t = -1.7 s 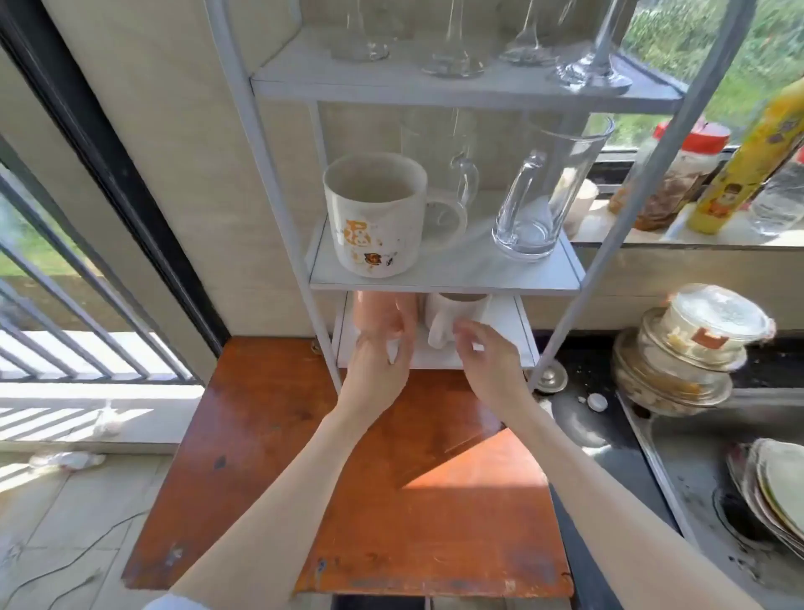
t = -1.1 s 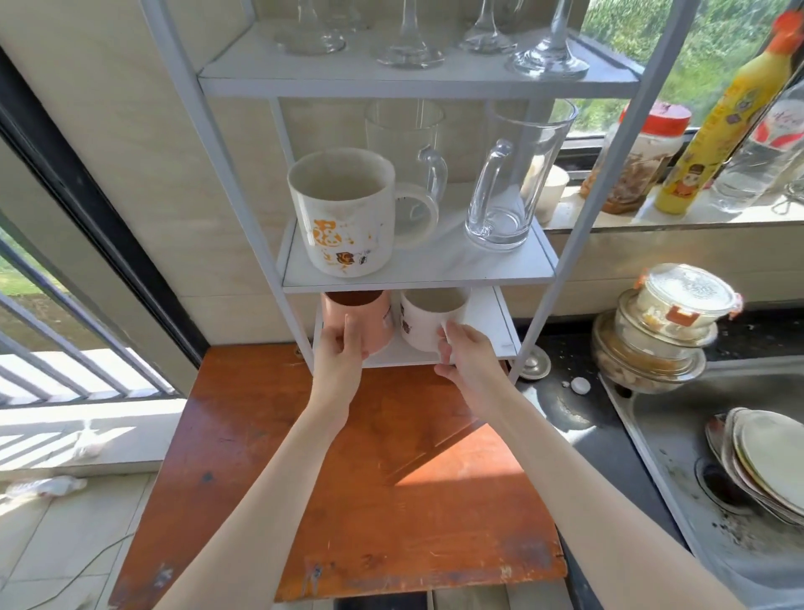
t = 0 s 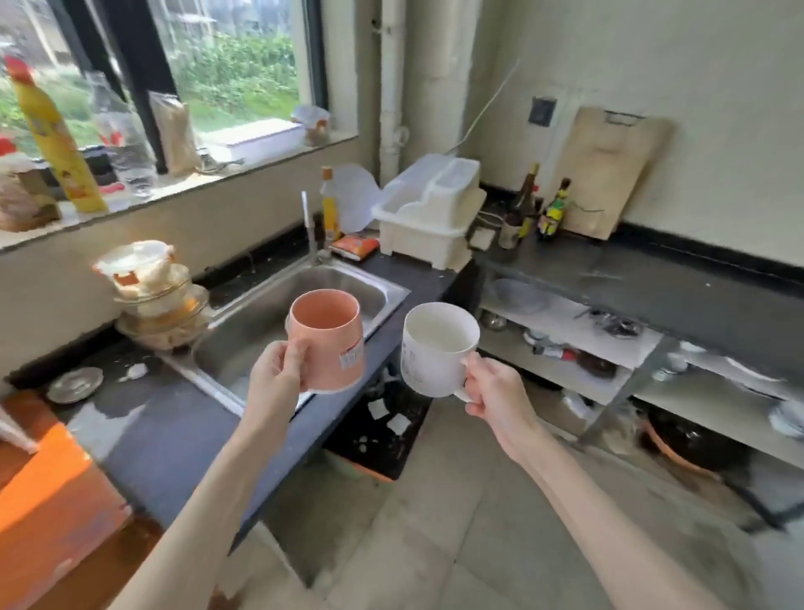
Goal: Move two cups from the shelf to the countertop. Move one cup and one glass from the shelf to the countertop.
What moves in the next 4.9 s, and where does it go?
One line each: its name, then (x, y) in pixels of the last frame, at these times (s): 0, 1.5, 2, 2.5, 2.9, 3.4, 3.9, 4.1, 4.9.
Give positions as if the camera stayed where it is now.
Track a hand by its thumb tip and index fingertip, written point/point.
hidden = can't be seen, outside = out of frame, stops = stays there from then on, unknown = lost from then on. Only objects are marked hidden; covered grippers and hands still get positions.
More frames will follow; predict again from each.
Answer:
pink ceramic mug: (327, 340) (736, 255) (707, 243) (701, 244) stops
white mug with purple print: (438, 348) (797, 266) (742, 257) (729, 256) stops
left hand: (301, 336)/(310, 355) (722, 249)/(725, 258) (696, 245)/(699, 250) (694, 245)/(693, 253) (692, 247)/(688, 252) (732, 220)/(718, 207) (719, 238)/(694, 217) (698, 257)/(668, 232) (466, 581)/(366, 583)
right hand: (465, 354)/(472, 379) outside/(801, 273) (750, 263)/(737, 265) (735, 260)/(722, 262) (734, 260)/(728, 264) (761, 224)/(761, 215) (743, 236)/(726, 213) (717, 247)/(692, 218) (466, 469)/(403, 410)

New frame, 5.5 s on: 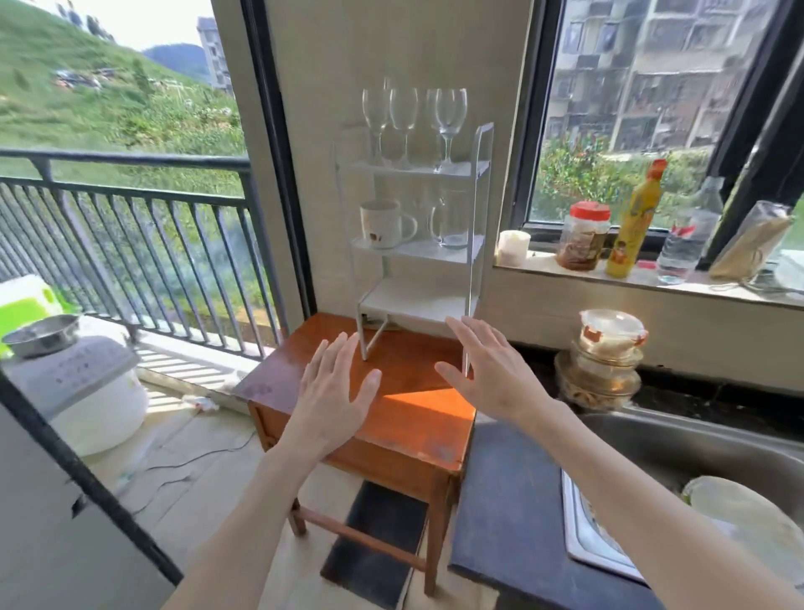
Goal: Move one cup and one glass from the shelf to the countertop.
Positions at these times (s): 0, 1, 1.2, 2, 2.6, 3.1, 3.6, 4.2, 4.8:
large white mug with orange print: (382, 224) (382, 224) (378, 224) (375, 238) (730, 468) hidden hidden hidden hidden
smooth clear glass mug: (454, 219) (454, 219) (450, 215) (435, 254) outside hidden hidden hidden hidden
left hand: (375, 367)/(354, 328) (414, 229)/(416, 220) (413, 225)/(418, 225) (368, 236)/(371, 257) (695, 453)/(672, 519) unknown
right hand: (436, 360)/(448, 312) (431, 214)/(435, 210) (432, 209)/(423, 216) (442, 245)/(432, 262) outside unknown

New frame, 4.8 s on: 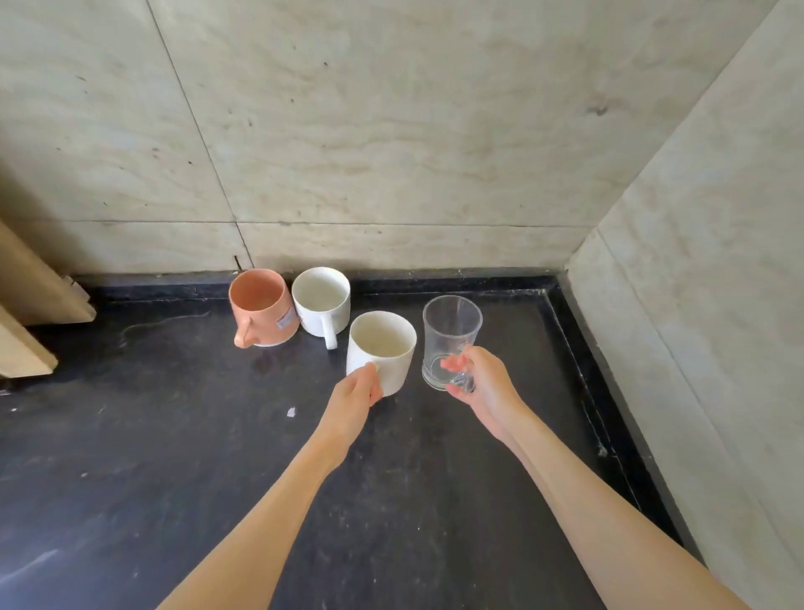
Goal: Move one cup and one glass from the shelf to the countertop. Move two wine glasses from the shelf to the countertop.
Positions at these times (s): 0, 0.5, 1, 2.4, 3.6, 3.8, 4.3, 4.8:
large white mug with orange print: (381, 352) (383, 301) (382, 293) hidden hidden hidden hidden hidden
smooth clear glass mug: (450, 341) (440, 298) (433, 287) hidden hidden hidden hidden hidden
left hand: (369, 365)/(384, 398) (381, 320)/(393, 336) (380, 314)/(395, 330) unknown
right hand: (454, 356)/(451, 361) (447, 316)/(445, 322) (437, 305)/(428, 307) unknown

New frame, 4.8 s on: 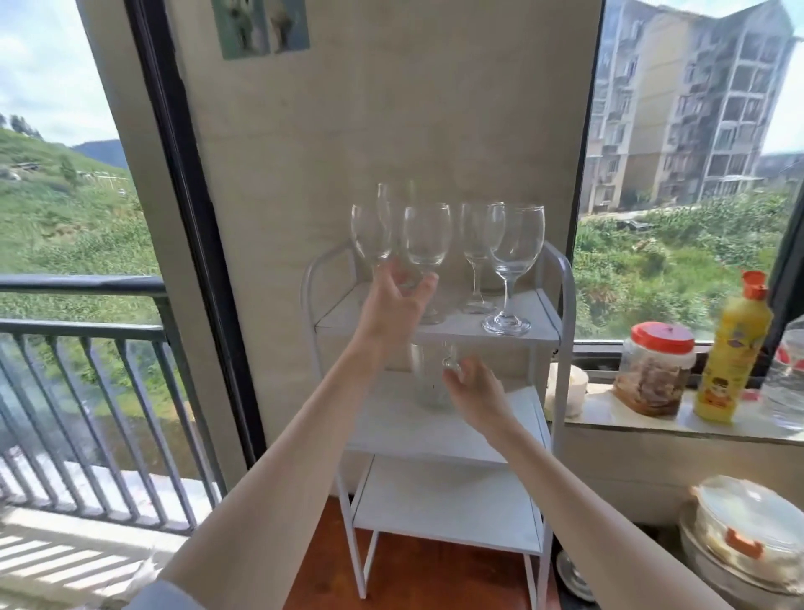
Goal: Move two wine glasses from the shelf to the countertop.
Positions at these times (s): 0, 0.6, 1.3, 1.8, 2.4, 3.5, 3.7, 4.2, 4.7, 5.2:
ribbed clear glass mug: (433, 374) (432, 379) outside hidden hidden hidden hidden hidden hidden hidden
small clear wine glass: (427, 249) (402, 259) outside hidden hidden hidden hidden hidden hidden hidden
left hand: (436, 272)/(415, 257) (436, 259)/(414, 255) outside/(768, 577) unknown
right hand: (449, 367)/(452, 375) (446, 362)/(441, 388) outside unknown

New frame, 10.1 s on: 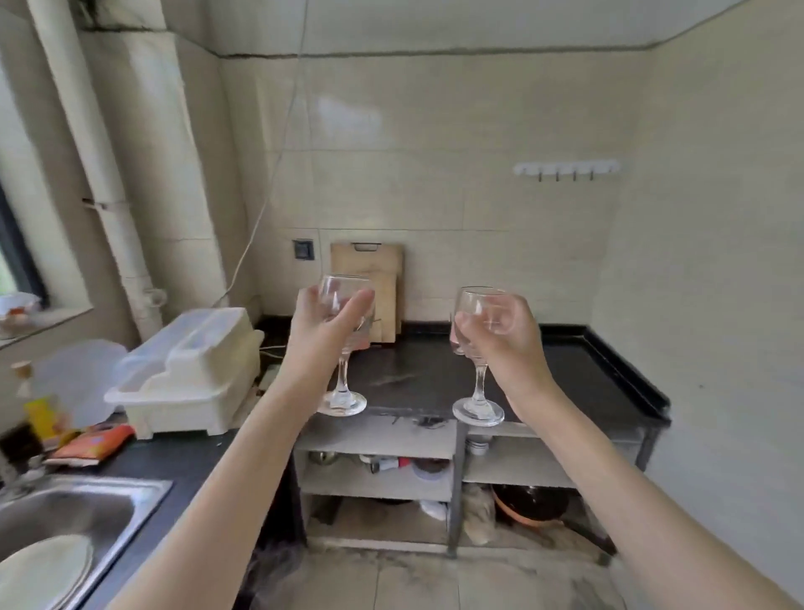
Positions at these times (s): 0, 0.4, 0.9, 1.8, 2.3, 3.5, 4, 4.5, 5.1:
slim clear wine glass: (344, 331) (461, 279) (501, 277) (511, 327) (508, 332) (528, 290) hidden hidden hidden
wide clear wine glass: (481, 341) (537, 287) (553, 279) (537, 322) (532, 332) (545, 290) hidden hidden hidden
left hand: (370, 291)/(343, 284) (478, 257)/(458, 254) (516, 265)/(500, 263) (519, 327)/(505, 320) (517, 335)/(504, 327) (453, 303)/(438, 286) (324, 420)/(283, 396) outside unknown
right hand: (454, 314)/(476, 297) (518, 274)/(535, 261) (539, 272)/(552, 265) (528, 325)/(535, 317) (525, 336)/(531, 328) (470, 298)/(459, 280) (343, 403)/(306, 366) outside unknown

